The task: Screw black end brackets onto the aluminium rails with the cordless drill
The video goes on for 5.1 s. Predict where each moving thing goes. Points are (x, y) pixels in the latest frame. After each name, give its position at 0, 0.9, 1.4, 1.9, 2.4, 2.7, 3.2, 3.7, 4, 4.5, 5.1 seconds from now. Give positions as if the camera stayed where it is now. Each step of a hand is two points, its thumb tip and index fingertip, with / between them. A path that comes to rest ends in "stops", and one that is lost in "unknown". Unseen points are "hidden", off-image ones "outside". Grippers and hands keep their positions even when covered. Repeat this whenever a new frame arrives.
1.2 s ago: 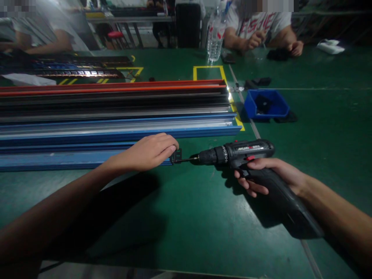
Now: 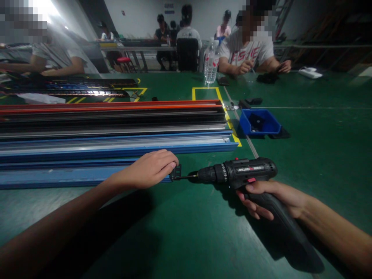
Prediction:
right hand: (246, 186)/(242, 199) (245, 185)/(237, 198) (246, 187)/(233, 196) (248, 190)/(238, 200) (247, 191)/(243, 201) (247, 190)/(242, 200) (246, 188)/(239, 199) (245, 187)/(239, 198) (246, 187)/(239, 198) (245, 184)/(238, 196) (245, 183)/(239, 195)

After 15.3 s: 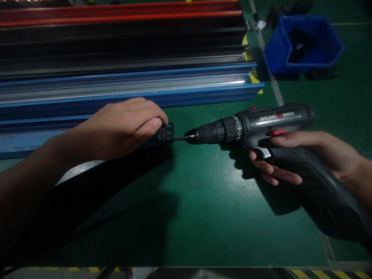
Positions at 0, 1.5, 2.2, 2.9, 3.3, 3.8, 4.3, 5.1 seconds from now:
black cordless drill: (281, 136) (287, 137) (288, 141) (288, 140) (286, 139) stops
right hand: (271, 142)/(255, 156) (275, 148)/(247, 160) (273, 153)/(261, 167) (272, 151)/(261, 166) (270, 149)/(253, 165) (271, 152)/(253, 166) (269, 151)/(257, 167) (269, 151)/(254, 165)

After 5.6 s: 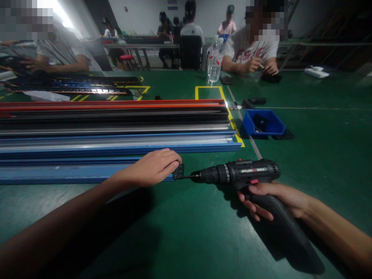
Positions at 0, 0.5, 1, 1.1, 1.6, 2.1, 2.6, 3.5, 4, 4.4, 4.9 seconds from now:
black cordless drill: (257, 181) (258, 182) (258, 182) (257, 182) (257, 182) (257, 180) (257, 180) (260, 183) (325, 155) (306, 165) (281, 183)
small black screw: hidden hidden hidden hidden hidden hidden hidden hidden (222, 172) (209, 165) (191, 156)
left hand: (179, 163)/(180, 167) (179, 163)/(180, 166) (177, 160)/(181, 161) (176, 160)/(181, 160) (173, 158)/(179, 156) (173, 160)/(178, 163) (174, 160)/(178, 162) (179, 158)/(179, 165) (192, 155)/(190, 155) (223, 172)/(225, 177) (198, 160)/(205, 166)
right hand: (249, 187)/(240, 200) (249, 188)/(243, 201) (249, 190)/(245, 202) (248, 189)/(245, 201) (249, 189)/(244, 201) (248, 188)/(241, 200) (249, 188)/(240, 199) (255, 192)/(243, 200) (330, 164)/(306, 159) (312, 170)/(289, 167) (287, 193)/(260, 191)

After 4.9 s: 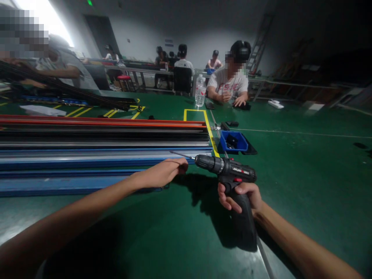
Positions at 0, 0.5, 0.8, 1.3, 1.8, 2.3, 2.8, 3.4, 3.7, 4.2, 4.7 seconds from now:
black cordless drill: (234, 184) (219, 178) stops
small black screw: (176, 166) (162, 158) (164, 157) (164, 158) (164, 161) (164, 161) (164, 162) stops
left hand: (181, 170)/(187, 175) (165, 156)/(163, 156) (166, 158)/(164, 157) (165, 158)/(164, 158) (165, 159)/(165, 159) (165, 159)/(164, 159) (164, 160)/(163, 159) (166, 161)/(164, 159) (166, 161)/(165, 160) (168, 165)/(166, 162) (167, 166)/(165, 163)
right hand: (238, 190)/(222, 190) (218, 182)/(206, 184) stops

